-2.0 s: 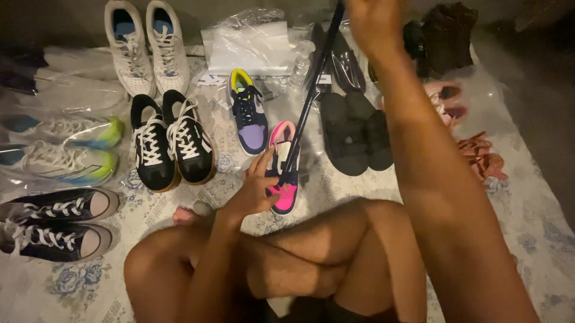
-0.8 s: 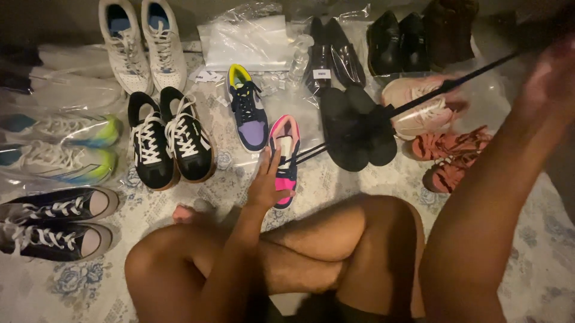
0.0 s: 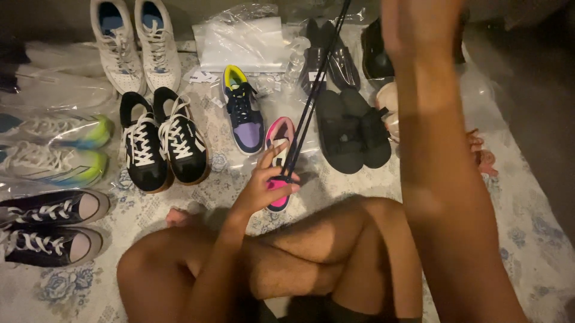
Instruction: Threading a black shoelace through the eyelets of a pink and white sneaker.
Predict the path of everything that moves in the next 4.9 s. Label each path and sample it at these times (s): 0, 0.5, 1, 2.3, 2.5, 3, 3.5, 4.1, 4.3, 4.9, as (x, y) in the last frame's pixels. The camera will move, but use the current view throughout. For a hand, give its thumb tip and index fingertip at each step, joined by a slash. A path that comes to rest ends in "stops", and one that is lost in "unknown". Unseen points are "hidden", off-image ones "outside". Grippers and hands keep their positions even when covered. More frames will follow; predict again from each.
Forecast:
black shoelace: hidden (281, 143) (287, 143) (307, 186) (294, 187) (275, 177) (276, 176) (274, 176) (273, 175) (277, 170)
left hand: (300, 192)/(298, 180) (270, 203)/(273, 193) (227, 145)/(238, 161) (272, 171)/(260, 168) (273, 171)/(263, 173) (264, 173)/(262, 175) (262, 171)/(259, 173) (251, 157)/(254, 163) (248, 151)/(252, 155) (263, 172)/(278, 156)

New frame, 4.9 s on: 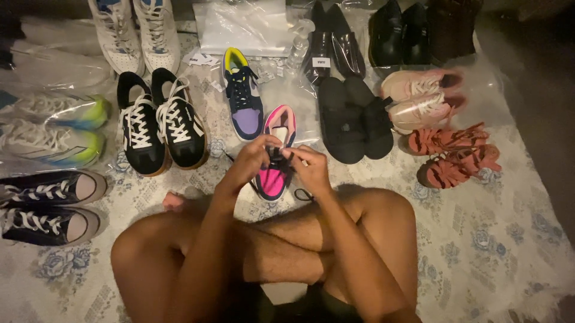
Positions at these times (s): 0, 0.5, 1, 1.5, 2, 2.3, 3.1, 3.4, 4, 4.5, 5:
black shoelace: (279, 160) (293, 155) (284, 153) (272, 154) (261, 161) (264, 166) (269, 163) (268, 158) (266, 163) (270, 166) (283, 165)
left hand: (265, 161)/(281, 145) (255, 152)/(274, 137) (219, 168)/(239, 134) (201, 129)/(214, 137) (206, 141)/(217, 131) (244, 167)/(261, 145) (235, 163)/(247, 144) (223, 159)/(230, 141) (214, 163)/(217, 162) (210, 174)/(208, 167) (274, 155)/(279, 151)
right hand: (285, 154)/(282, 151) (328, 131)/(320, 130) (345, 131)/(338, 128) (319, 139)/(327, 133) (279, 158)/(281, 140) (251, 178)/(246, 159) (290, 157)/(290, 157) (302, 153)/(302, 151) (302, 155)/(300, 154) (296, 161)/(293, 153) (297, 159)/(293, 156)

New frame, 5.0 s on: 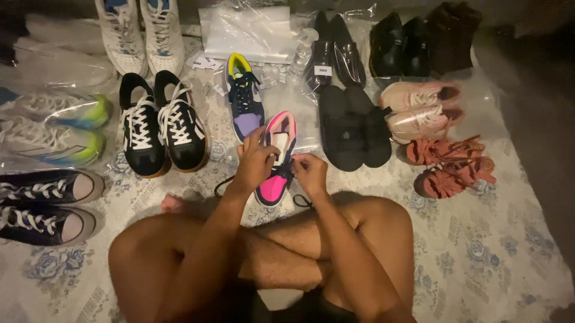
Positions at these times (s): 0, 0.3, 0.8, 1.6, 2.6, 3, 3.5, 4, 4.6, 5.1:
black shoelace: (282, 169) (283, 168) (282, 165) (268, 165) (286, 163) (293, 166) (299, 163) (298, 166) (289, 166) (297, 166)
left hand: (274, 159)/(279, 155) (281, 162)/(283, 159) (280, 162)/(283, 160) (255, 147)/(254, 148) (239, 148)/(236, 143) (240, 160)/(238, 156) (278, 160)/(278, 156) (269, 159)/(272, 159) (260, 151)/(253, 146) (283, 160)/(282, 159)
right hand: (296, 163)/(292, 160) (293, 165)/(291, 159) (284, 164)/(287, 150) (283, 171)/(281, 156) (327, 163)/(339, 177) (340, 150)/(344, 176) (339, 148)/(344, 166) (332, 152)/(340, 171) (321, 156)/(328, 172) (320, 155)/(328, 171)

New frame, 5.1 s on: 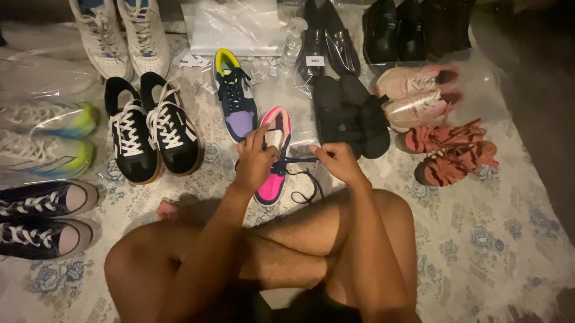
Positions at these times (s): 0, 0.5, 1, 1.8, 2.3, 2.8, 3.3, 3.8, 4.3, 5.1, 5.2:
black shoelace: (291, 162) (285, 164) (286, 165) (284, 169) (282, 166) (274, 166) (281, 170) (284, 169) (273, 165) stops
left hand: (276, 157)/(275, 156) (256, 150)/(257, 139) (271, 153)/(270, 141) (275, 157)/(271, 157) (269, 155)/(266, 153) (259, 150)/(256, 142) (278, 159)/(279, 158) (275, 160)/(272, 160) (262, 151)/(257, 156) (261, 148)/(258, 150) (267, 154)/(259, 153)
right hand: (313, 150)/(323, 166) (306, 151)/(312, 166) (297, 154)/(301, 169) (286, 158)/(286, 162) (298, 152)/(295, 153) (289, 149)/(286, 154) (289, 160)/(288, 160) (290, 158)/(286, 158) (280, 151)/(277, 155) (281, 151)/(291, 133) (281, 149)/(293, 131)

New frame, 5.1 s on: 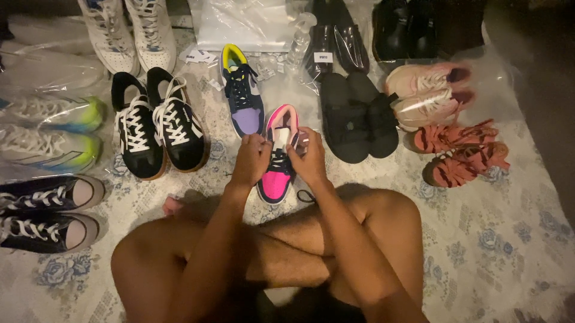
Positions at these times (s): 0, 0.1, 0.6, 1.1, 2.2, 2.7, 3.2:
black shoelace: (279, 161) (280, 162) (278, 162) (277, 162) (304, 166) (311, 151) (301, 167)
left hand: (269, 144)/(265, 146) (274, 150)/(266, 150) (270, 151)/(265, 154) (265, 148)/(260, 151) (318, 201)/(316, 204) (297, 177)/(301, 173) (285, 171)/(291, 169)
right hand: (288, 148)/(299, 130) (288, 145)/(301, 128) (284, 148)/(296, 130) (281, 147)/(297, 129) (324, 140)/(324, 151) (376, 121)/(372, 138) (295, 171)/(285, 159)

